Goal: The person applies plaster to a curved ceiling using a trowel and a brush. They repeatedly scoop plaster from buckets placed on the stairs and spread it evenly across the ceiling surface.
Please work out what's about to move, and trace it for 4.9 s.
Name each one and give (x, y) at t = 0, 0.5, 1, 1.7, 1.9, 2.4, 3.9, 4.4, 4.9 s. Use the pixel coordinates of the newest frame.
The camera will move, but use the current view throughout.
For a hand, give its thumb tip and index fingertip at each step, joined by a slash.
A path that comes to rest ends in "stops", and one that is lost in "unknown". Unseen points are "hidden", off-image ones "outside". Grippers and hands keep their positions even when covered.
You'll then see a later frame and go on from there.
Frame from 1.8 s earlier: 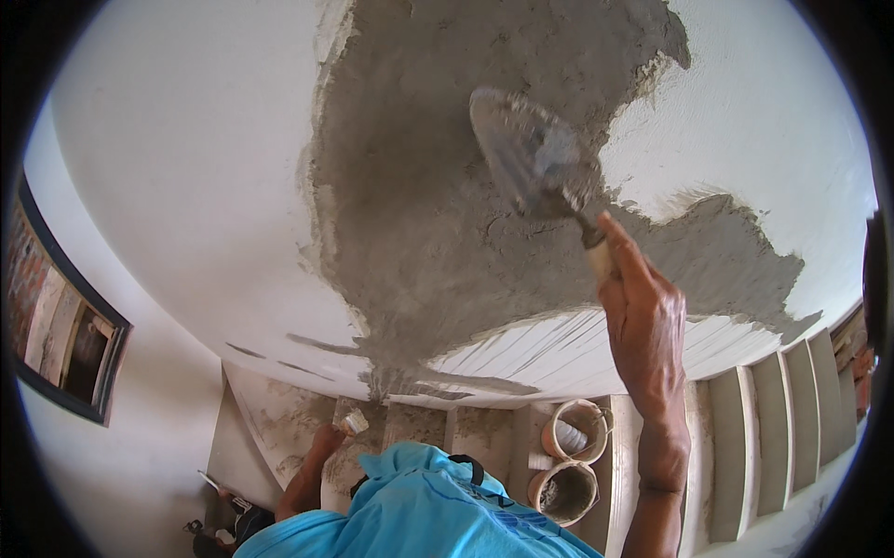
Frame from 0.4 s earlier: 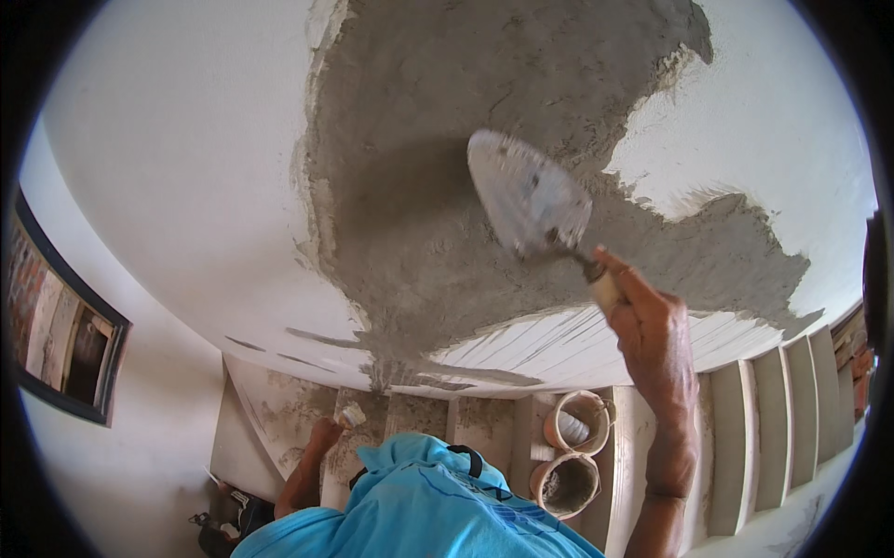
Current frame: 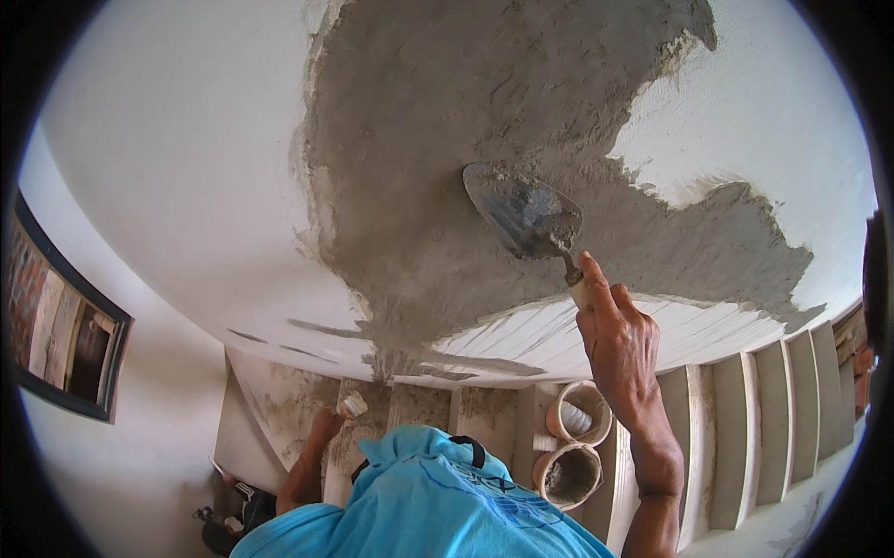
metal trowel with wooden handle: (531, 220) (532, 227) (554, 193) (512, 266) (520, 234) (530, 248) (515, 262) (545, 274) (504, 283)
small paintbrush: (351, 406) (346, 406) (343, 403) (343, 411) (338, 413) stops
left hand: (342, 416)/(335, 422) (338, 417)/(334, 422) (335, 416)/(331, 422) (336, 423)/(331, 428) (330, 425)/(325, 431) stops
right hand: (590, 307)/(590, 256) (585, 312)/(586, 261) (599, 292)/(603, 244) (562, 337)/(560, 294) (569, 320)/(572, 272) (567, 332)/(572, 287) (560, 340)/(564, 293) (569, 349)/(577, 306) (540, 358)/(546, 314)

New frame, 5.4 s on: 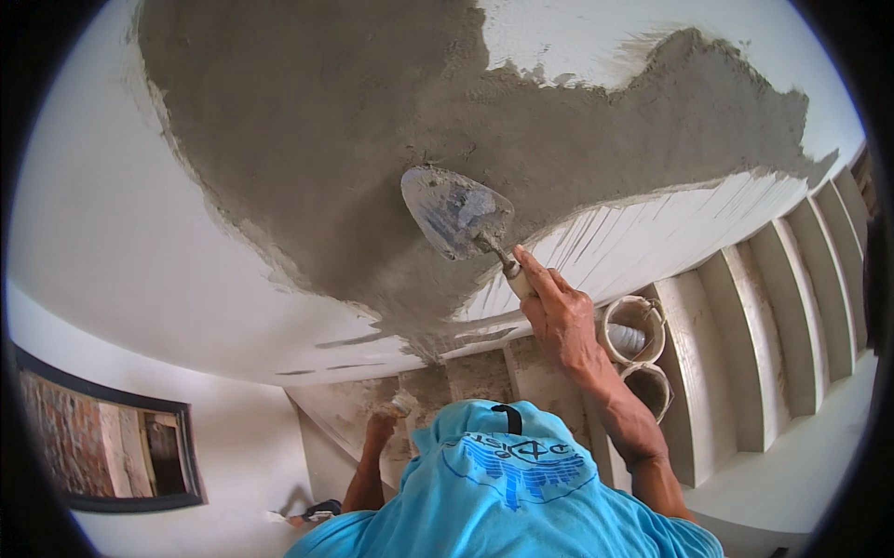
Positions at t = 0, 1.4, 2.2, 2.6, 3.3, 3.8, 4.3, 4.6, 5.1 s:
metal trowel with wooden handle: (465, 220) (467, 256) (484, 174) (466, 282) (489, 339) (518, 364) (530, 362) (540, 372) (553, 383)
small paintbrush: (401, 405) (400, 407) (403, 410) (402, 423) (409, 436) (413, 462) (409, 475) (409, 468) (400, 440)
left hand: (394, 424)/(392, 425) (394, 422)/(394, 428) (395, 431)/(395, 428) (401, 434)/(397, 439) (409, 448)/(408, 455) (417, 472)/(418, 480) (413, 483)/(416, 490) (414, 477)/(415, 485) (402, 450)/(400, 457)
right hand: (530, 296)/(527, 243) (532, 311)/(520, 270) (547, 269)/(543, 216) (533, 323)/(517, 287) (526, 365)/(532, 350) (544, 378)/(549, 368) (554, 375)/(562, 368) (563, 385)/(571, 379) (569, 404)/(578, 400)

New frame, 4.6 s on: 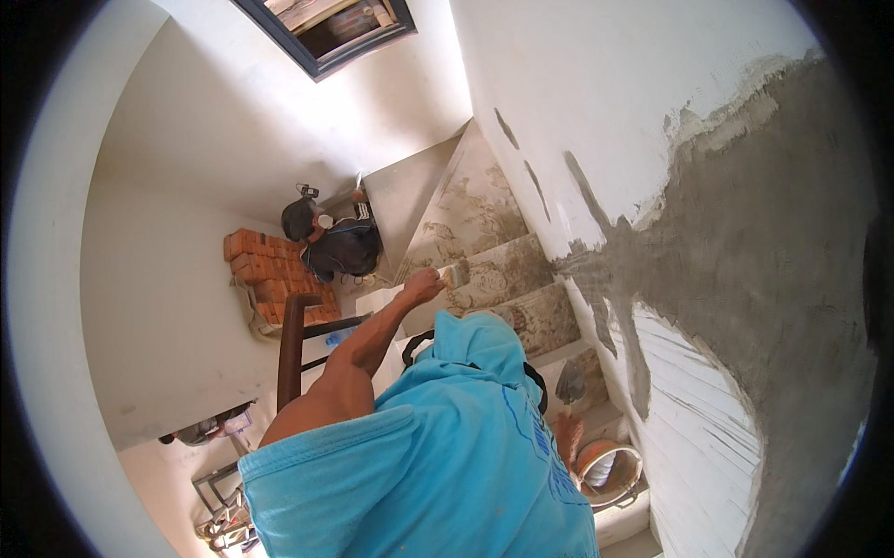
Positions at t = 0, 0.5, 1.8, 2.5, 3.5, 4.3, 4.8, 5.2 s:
metal trowel with wooden handle: (570, 386) (560, 402) (552, 413) (565, 433) (527, 487) (535, 467) (529, 469) (529, 503)
small paintbrush: (453, 276) (487, 263) (485, 254) (516, 256) (555, 261) (593, 303) (616, 324) (627, 374)
left hand: (444, 284)/(434, 285) (477, 268)/(466, 266) (482, 251)/(466, 250) (505, 249)/(493, 249) (547, 251)/(535, 246) (583, 292)/(570, 283) (605, 312)/(594, 297) (621, 361)/(611, 351)
right hand: (559, 413)/(564, 418) (541, 423)/(543, 430) (530, 432)/(527, 437) (531, 438)/(524, 436) (505, 471)/(507, 479) (513, 445)/(508, 443) (504, 445)/(500, 444) (511, 475)/(513, 477)

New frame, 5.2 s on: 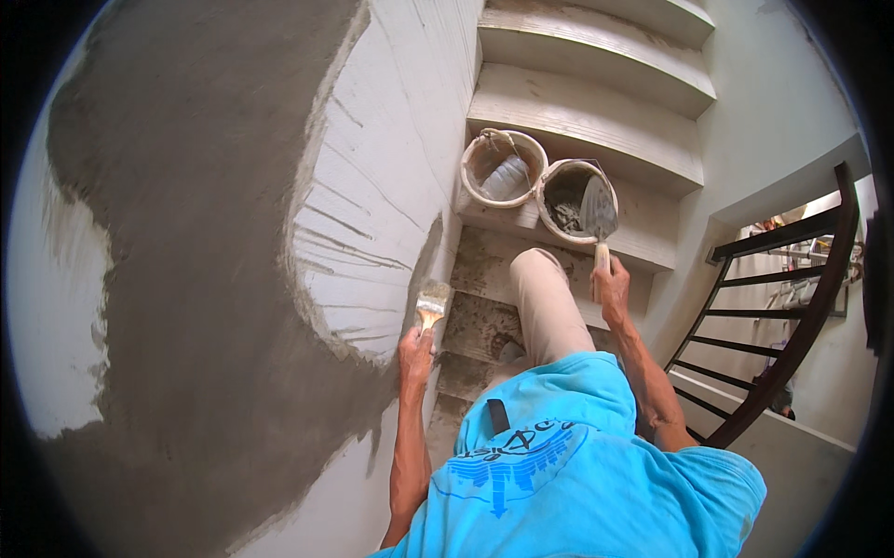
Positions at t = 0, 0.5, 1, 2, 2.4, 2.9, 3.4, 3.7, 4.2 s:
metal trowel with wooden handle: (599, 218) (556, 188) (573, 187) (566, 192) (562, 192) (551, 185) (532, 178) (516, 176) (516, 191)
small paintbrush: (430, 307) (482, 235) (512, 194) (515, 194) (515, 188) (489, 184) (481, 216) (480, 239) (476, 233)
left hand: (430, 329)/(434, 341) (475, 246)/(471, 252) (503, 198)/(498, 200) (510, 200)/(505, 202) (507, 192)/(504, 196) (476, 200)/(481, 206) (467, 237)/(473, 240) (467, 263)/(474, 267) (463, 256)/(468, 260)
right hand: (597, 268)/(596, 259) (549, 237)/(554, 219) (556, 232)/(561, 222) (556, 239)/(561, 229) (557, 238)/(558, 228) (551, 233)/(555, 216) (549, 176)/(548, 176) (530, 183)/(533, 186) (530, 188)/(532, 188)

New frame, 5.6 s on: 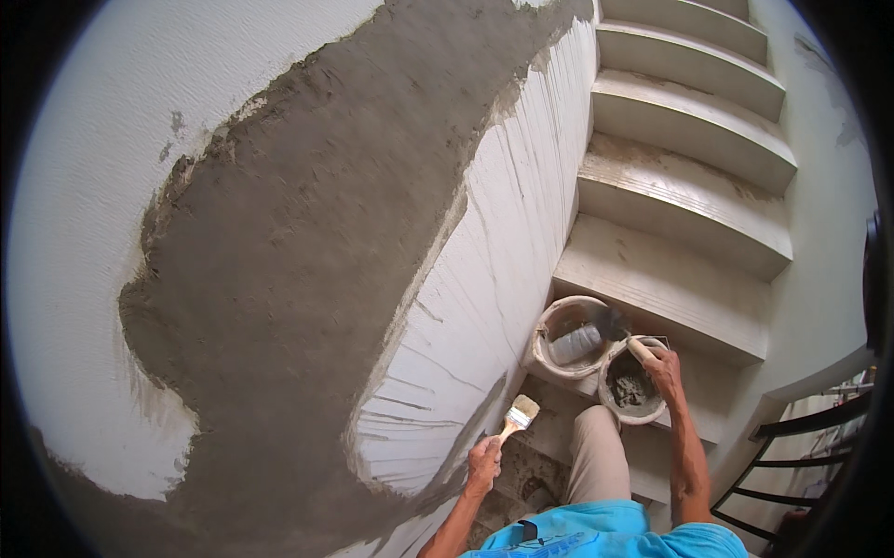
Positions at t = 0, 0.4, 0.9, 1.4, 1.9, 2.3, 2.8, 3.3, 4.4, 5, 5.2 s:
metal trowel with wooden handle: (616, 329) (638, 325) (585, 174) (530, 105) (523, 112) (513, 127) (475, 205) (499, 42) (305, 21) (226, 84) (251, 64)
small paintbrush: (517, 417) (503, 441) (469, 507) (447, 536) (449, 531) (451, 534) (451, 552) (459, 537) stops
left hand: (497, 439)/(505, 440) (484, 458)/(490, 464) (461, 515)/(458, 518) (442, 541)/(440, 545) (443, 541)/(441, 543) (442, 548)/(442, 549) (444, 539)/(445, 541) (450, 516)/(451, 518) (451, 520)/(451, 522) (451, 528)/(451, 530) (451, 534)/(451, 536)
right hand: (648, 366)/(643, 358) (632, 380)/(632, 373) (579, 256)/(577, 246) (530, 184)/(533, 181) (526, 198)/(527, 194) (519, 216)/(520, 212) (500, 285)/(500, 277) (531, 158)/(516, 160) (377, 125)/(385, 140) (320, 184)/(347, 194) (327, 181)/(353, 191)

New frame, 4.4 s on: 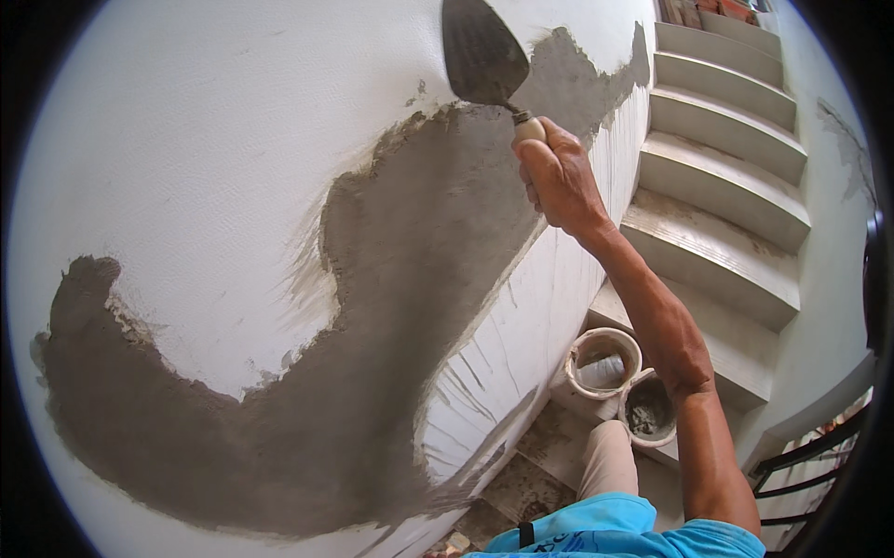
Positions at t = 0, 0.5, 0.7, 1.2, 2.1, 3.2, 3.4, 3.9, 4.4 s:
metal trowel with wooden handle: (487, 63) (433, 82) (456, 78) (448, 74) (441, 72) (505, 72) (514, 66) (468, 76) (424, 91)
left hand: (455, 527)/(454, 529) (453, 536)/(452, 538) (451, 542)/(450, 544) (452, 547)/(450, 548) stops
right hand: (523, 146)/(520, 157) (490, 170)/(496, 184) (495, 170)/(501, 183) (484, 173)/(489, 185) (494, 152)/(492, 164) (528, 148)/(524, 157) (531, 146)/(527, 157) (506, 162)/(502, 174) (477, 185)/(483, 197)

